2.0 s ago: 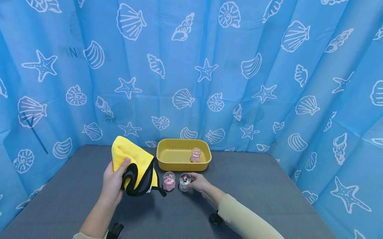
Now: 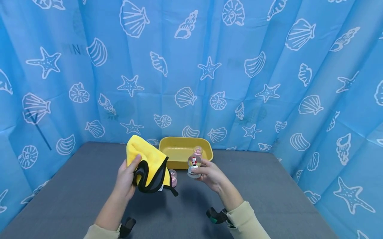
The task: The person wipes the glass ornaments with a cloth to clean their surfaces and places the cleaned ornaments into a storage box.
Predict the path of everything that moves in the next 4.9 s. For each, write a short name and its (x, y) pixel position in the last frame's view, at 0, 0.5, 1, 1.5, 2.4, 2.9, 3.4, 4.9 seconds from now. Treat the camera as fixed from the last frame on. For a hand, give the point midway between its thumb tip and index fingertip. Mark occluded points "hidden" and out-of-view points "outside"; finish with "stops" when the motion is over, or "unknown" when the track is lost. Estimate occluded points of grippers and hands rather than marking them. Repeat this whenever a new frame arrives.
yellow cloth with black trim: (147, 165) (151, 164) (156, 166) (159, 165) (164, 164) (163, 163) (164, 167) (163, 168)
snow globe with white base: (194, 167) (190, 165) (185, 167) (176, 169) (176, 168) (176, 169) (174, 176) (173, 176)
left hand: (144, 154) (146, 154) (151, 155) (157, 156) (170, 163) (169, 161) stops
right hand: (196, 163) (190, 162) (183, 168) (177, 169) (179, 165) (179, 166) (174, 174) (177, 177)

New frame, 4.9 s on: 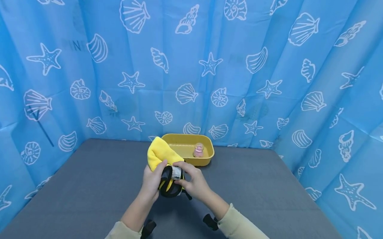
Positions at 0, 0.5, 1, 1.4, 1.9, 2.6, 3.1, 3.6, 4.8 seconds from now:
snow globe with white base: (174, 173) (174, 171) (178, 169) (178, 166) (178, 168) (175, 165) (176, 163) (178, 166) (179, 169)
left hand: (168, 159) (161, 153) (174, 162) (172, 164) (175, 162) (170, 160) (171, 162) (171, 161) (176, 164)
right hand: (178, 174) (180, 171) (183, 170) (183, 164) (185, 165) (181, 167) (183, 165) stops

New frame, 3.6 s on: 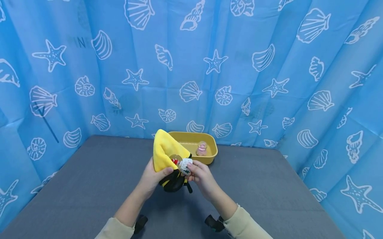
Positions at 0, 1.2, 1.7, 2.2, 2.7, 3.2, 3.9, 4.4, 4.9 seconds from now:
right hand: (189, 165) (189, 165) (191, 160) (186, 166) (187, 164) (188, 165) (187, 165) (192, 158) (192, 156)

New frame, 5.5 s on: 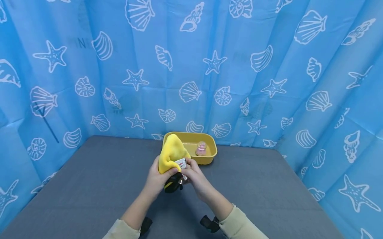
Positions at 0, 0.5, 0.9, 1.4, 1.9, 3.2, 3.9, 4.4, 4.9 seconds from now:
yellow cloth with black trim: (172, 160) (171, 161) (170, 162) (169, 161) (168, 161) (163, 159) (167, 157) (162, 156) (163, 155)
left hand: (178, 161) (175, 160) (173, 158) (173, 159) (175, 160) (166, 155) (172, 156) (166, 153) (168, 154)

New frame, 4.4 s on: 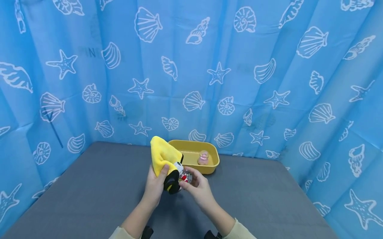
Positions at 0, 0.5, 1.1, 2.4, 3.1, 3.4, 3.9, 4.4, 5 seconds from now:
yellow cloth with black trim: (166, 163) (167, 162) (166, 162) (168, 164) (171, 165) (174, 165) (177, 169) (175, 169) (172, 169)
snow globe with white base: (183, 175) (181, 174) (185, 175) (184, 174) (188, 171) (187, 176) (191, 176) (189, 178) (189, 175)
left hand: (169, 160) (172, 162) (168, 159) (172, 163) (172, 161) (177, 162) (181, 165) (179, 164) (176, 165)
right hand: (184, 174) (182, 174) (187, 175) (185, 176) (192, 170) (191, 170) (197, 171) (194, 174) (195, 170)

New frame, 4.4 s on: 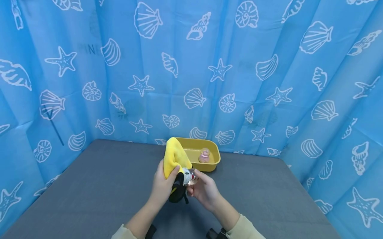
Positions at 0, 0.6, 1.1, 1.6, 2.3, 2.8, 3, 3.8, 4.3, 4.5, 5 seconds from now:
yellow cloth with black trim: (176, 167) (173, 167) (174, 168) (173, 164) (172, 165) (171, 168) (172, 166) (163, 167) (153, 166) stops
snow globe with white base: (190, 177) (190, 174) (188, 176) (187, 177) (189, 176) (189, 175) (189, 174) (190, 166) (195, 158) (194, 159) (195, 151)
left hand: (179, 162) (177, 163) (178, 165) (177, 162) (177, 163) (175, 165) (176, 164) (164, 162) (153, 159) stops
right hand: (195, 172) (196, 169) (194, 169) (191, 171) (192, 171) (194, 168) (193, 169) (195, 160) (202, 148) (198, 150) (200, 145)

